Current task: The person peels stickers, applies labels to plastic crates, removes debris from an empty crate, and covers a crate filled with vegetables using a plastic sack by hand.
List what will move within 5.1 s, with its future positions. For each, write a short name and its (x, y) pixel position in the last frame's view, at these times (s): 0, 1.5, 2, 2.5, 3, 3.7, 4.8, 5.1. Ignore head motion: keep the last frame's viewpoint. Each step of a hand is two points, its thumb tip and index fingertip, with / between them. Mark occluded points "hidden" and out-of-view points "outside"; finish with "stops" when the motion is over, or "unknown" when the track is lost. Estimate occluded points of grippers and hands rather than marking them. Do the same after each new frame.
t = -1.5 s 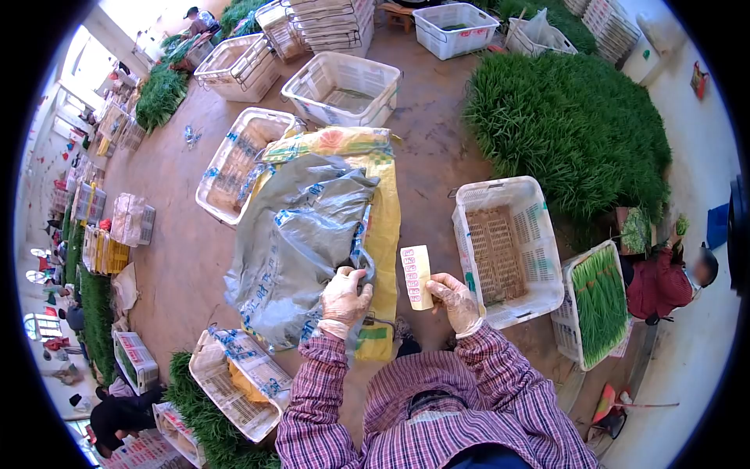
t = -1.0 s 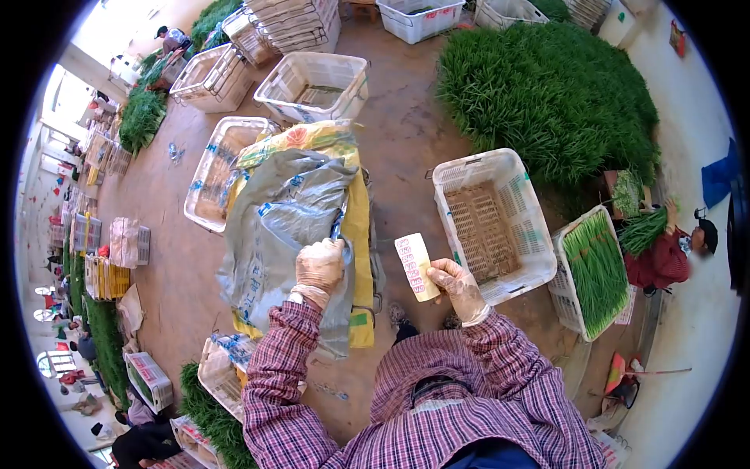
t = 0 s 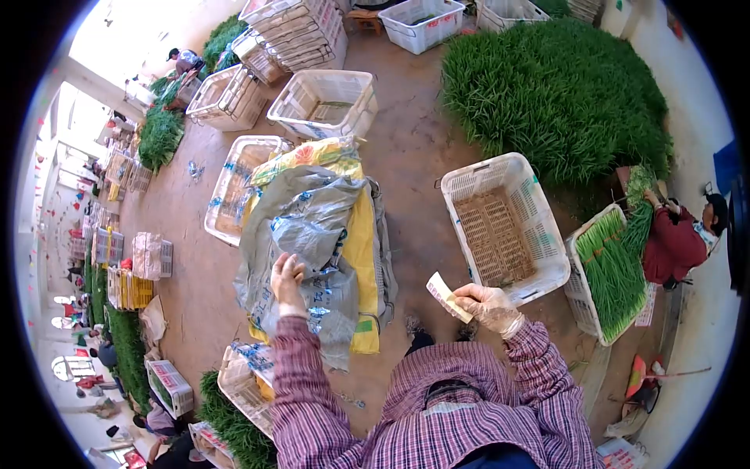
yellow-backed sticker sheet: (448, 297) (512, 314) (539, 307) (538, 305) (543, 304) (528, 305) (586, 320) (583, 320)
small white sticker: hidden hidden hidden hidden (546, 311) (608, 299) hidden hidden
left hand: (289, 258)/(287, 253) (506, 311)/(505, 309) (541, 318)/(538, 305) (537, 317)/(539, 306) (543, 316)/(542, 309) (532, 311)/(526, 308) (590, 319)/(584, 322) (586, 320)/(582, 322)
right hand: (459, 302)/(454, 298) (528, 320)/(531, 309) (553, 315)/(556, 306) (550, 317)/(554, 311) (559, 315)/(553, 315) (615, 301)/(615, 299) (617, 232)/(619, 235) (614, 238)/(616, 234)

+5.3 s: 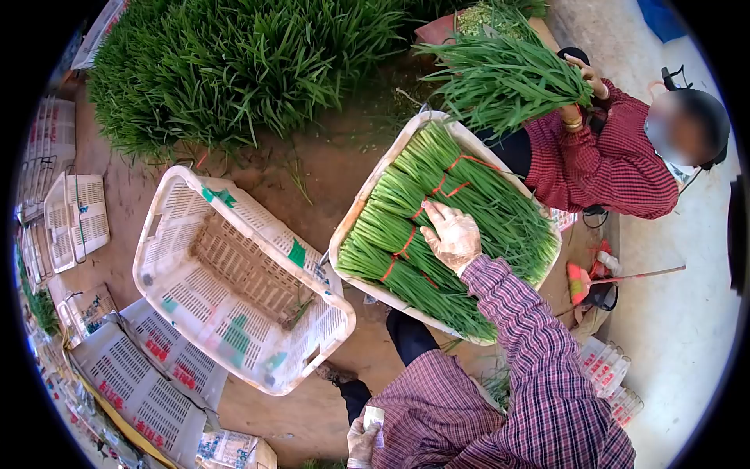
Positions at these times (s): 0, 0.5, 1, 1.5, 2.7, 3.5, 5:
yellow-backed sticker sheet: (374, 422) (372, 427) (359, 441) (290, 376) (233, 407) (258, 409) (322, 369)
small white sticker: hidden (424, 206) (424, 206) (434, 196) (455, 209) (456, 338) (428, 406)
white crate of bundled chives: (444, 229) (444, 229) (443, 226) (448, 215) (479, 223) (480, 294) (465, 331)
empty white crate with green marks: (244, 278) (244, 278) (244, 278) (241, 274) (223, 277) (244, 282) (284, 244)
left hand: (378, 425)/(376, 419) (374, 427)/(371, 423) (360, 440)/(359, 438) (287, 380)/(291, 372) (232, 417)/(231, 407) (256, 413)/(255, 404) (315, 376)/(324, 363)
right hand: (424, 232)/(430, 203) (406, 283)/(408, 264) (348, 308)/(341, 292) (322, 267)/(324, 263) (367, 301)/(372, 294) (416, 417)/(423, 419) (363, 406)/(363, 401)

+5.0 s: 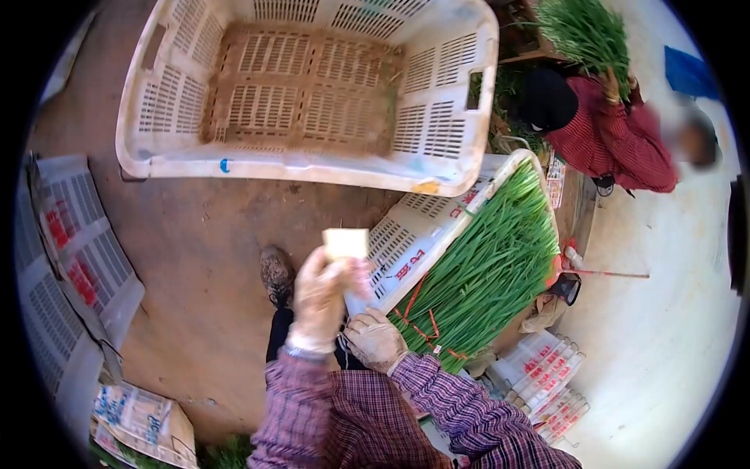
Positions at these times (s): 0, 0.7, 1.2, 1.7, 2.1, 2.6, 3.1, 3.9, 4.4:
yellow-backed sticker sheet: (349, 254) (270, 386) (279, 407) (291, 414) (287, 413) (286, 407) (270, 445) outside outside
small white sticker: (437, 349) (433, 348) (435, 345) (436, 347) (437, 349) (440, 342) (437, 346) (465, 379) hidden
white crate of bundled chives: (469, 270) (457, 279) (452, 281) (451, 283) (455, 283) (460, 272) (461, 280) (488, 345) (398, 399)
left hand: (339, 264)/(349, 248) (264, 389)/(269, 378) (273, 408)/(277, 403) (287, 416)/(290, 407) (283, 416)/(286, 405) (274, 410)/(280, 400) (261, 444)/(265, 435) outside outside
right hand: (352, 344)/(352, 336) (381, 384)/(378, 375) (351, 359)/(365, 347) (342, 353)/(354, 333) (329, 349)/(341, 325) (329, 335)/(340, 319) (375, 391)/(378, 383) (395, 412)/(403, 402) (368, 432)/(374, 427)

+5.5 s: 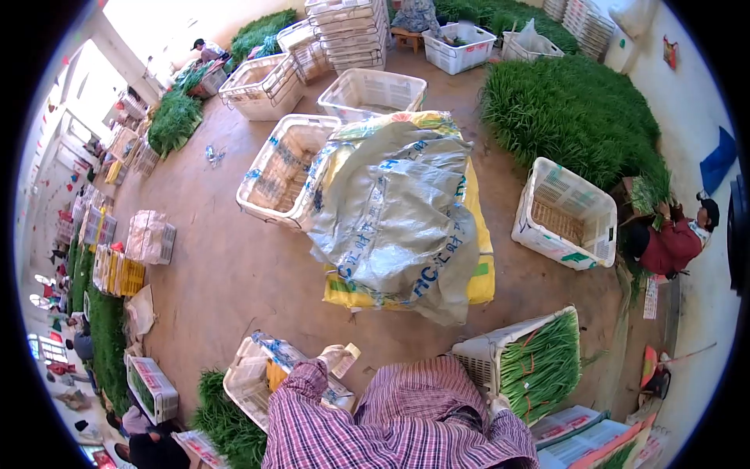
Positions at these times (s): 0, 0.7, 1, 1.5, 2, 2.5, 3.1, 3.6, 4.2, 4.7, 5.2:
yellow-backed sticker sheet: (346, 359) (258, 300) (268, 290) (239, 254) (237, 229) (244, 225) (229, 224) (217, 224) (225, 200) (231, 183) (204, 200)
small white sticker: hidden (431, 395) (401, 395) (371, 377) (344, 356) (320, 334) (293, 309) (291, 317) (289, 306) (267, 281) (277, 302)
white crate of bundled chives: (527, 367) (461, 382) (436, 383) (405, 369) (374, 359) (360, 346) (331, 329) (329, 331) (329, 327) (312, 301) (323, 312)
left hand: (352, 353)/(351, 355) (267, 297)/(271, 297) (268, 288)/(270, 288) (242, 251)/(245, 253) (239, 228)/(243, 229) (249, 219)/(248, 224) (256, 216)/(253, 219) (225, 237)/(223, 240) (229, 203)/(227, 207) (233, 180)/(235, 182) (206, 197)/(209, 198)
right hand: (490, 395)/(489, 401) (380, 390)/(382, 395) (348, 387)/(354, 392) (321, 357)/(325, 363) (301, 329)/(301, 333) (264, 337)/(264, 340) (224, 316)/(224, 318) (225, 317)/(226, 319) (231, 295)/(233, 300) (242, 253)/(247, 259) (250, 279)/(255, 280)

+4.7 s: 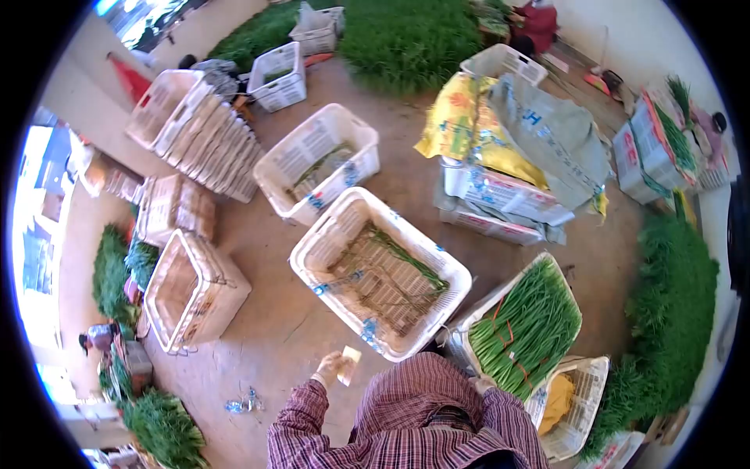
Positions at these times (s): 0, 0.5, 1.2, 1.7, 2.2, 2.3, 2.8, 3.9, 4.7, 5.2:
yellow-backed sticker sheet: (348, 363) (323, 428) (303, 415) (373, 389) (375, 379) (378, 375) (391, 340) (327, 336) (346, 360) (352, 359)
small white sticker: (512, 355) (514, 363) (474, 364) (473, 365) (472, 367) (472, 367) (480, 356) (480, 356) hidden hidden
white crate of bundled chives: (519, 326) (511, 342) (509, 328) (509, 326) (500, 329) (500, 330) (418, 309) stops
nested white crates with blue lettering: (380, 273) (380, 273) (380, 273) (380, 273) (380, 273) (380, 273) (380, 266) (332, 275) (326, 299) (332, 299)
left hand: (346, 358)/(349, 357) (321, 422)/(324, 419) (301, 410)/(302, 409) (373, 388)/(371, 390) (376, 377)/(374, 381) (379, 373)/(377, 377) (393, 338)/(391, 337) (324, 333)/(321, 328) (343, 358)/(341, 355) (349, 357)/(347, 354)
right hand: (470, 380)/(474, 378) (479, 390)/(478, 386) (438, 383)/(442, 386) (444, 377)/(445, 383) (446, 376)/(448, 383) (446, 375)/(445, 382) (456, 317)/(456, 314) (343, 336)/(345, 334) (358, 347)/(357, 340) (343, 332)/(342, 327)

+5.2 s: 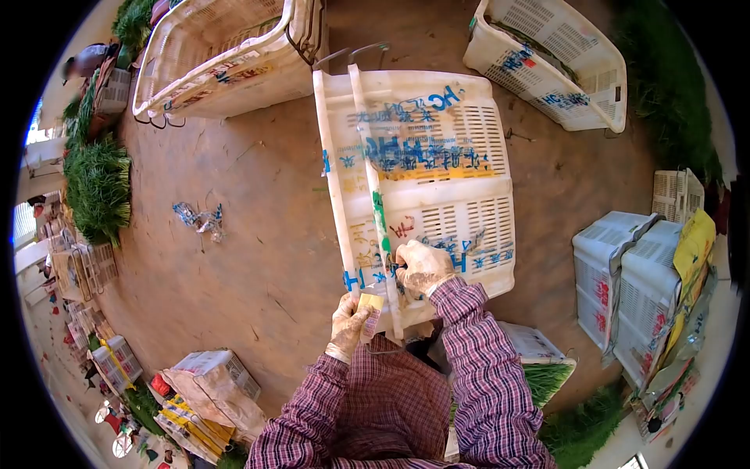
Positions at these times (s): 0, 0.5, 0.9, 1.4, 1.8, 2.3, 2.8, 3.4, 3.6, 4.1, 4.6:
yellow-backed sticker sheet: (370, 313) (372, 311) (368, 318) (346, 304) (351, 300) (356, 297) (390, 293) (539, 270) (574, 268) (600, 270) (626, 375)
nested white crates with blue lettering: (416, 193) (414, 197) (420, 195) (421, 196) (419, 200) (414, 203) (420, 205) (451, 191) (465, 193) (493, 200) (502, 239)
left hand: (370, 309)/(369, 298) (373, 309)/(372, 304) (369, 315)/(368, 305) (350, 299)/(344, 292) (362, 286)/(354, 278) (362, 271)/(359, 264) (404, 277)/(396, 265) (545, 279)/(524, 261) (400, 249)/(374, 241) (410, 232)/(406, 232) (389, 322)/(380, 315)
right hand: (400, 269)/(404, 260) (399, 283)/(406, 273) (398, 278)/(406, 272) (398, 282)/(405, 276) (398, 283)/(407, 278) (401, 283)/(407, 278) (438, 289)/(445, 281) (528, 294)/(547, 278) (564, 277)/(576, 267) (589, 266)/(584, 270) (616, 377)/(606, 367)

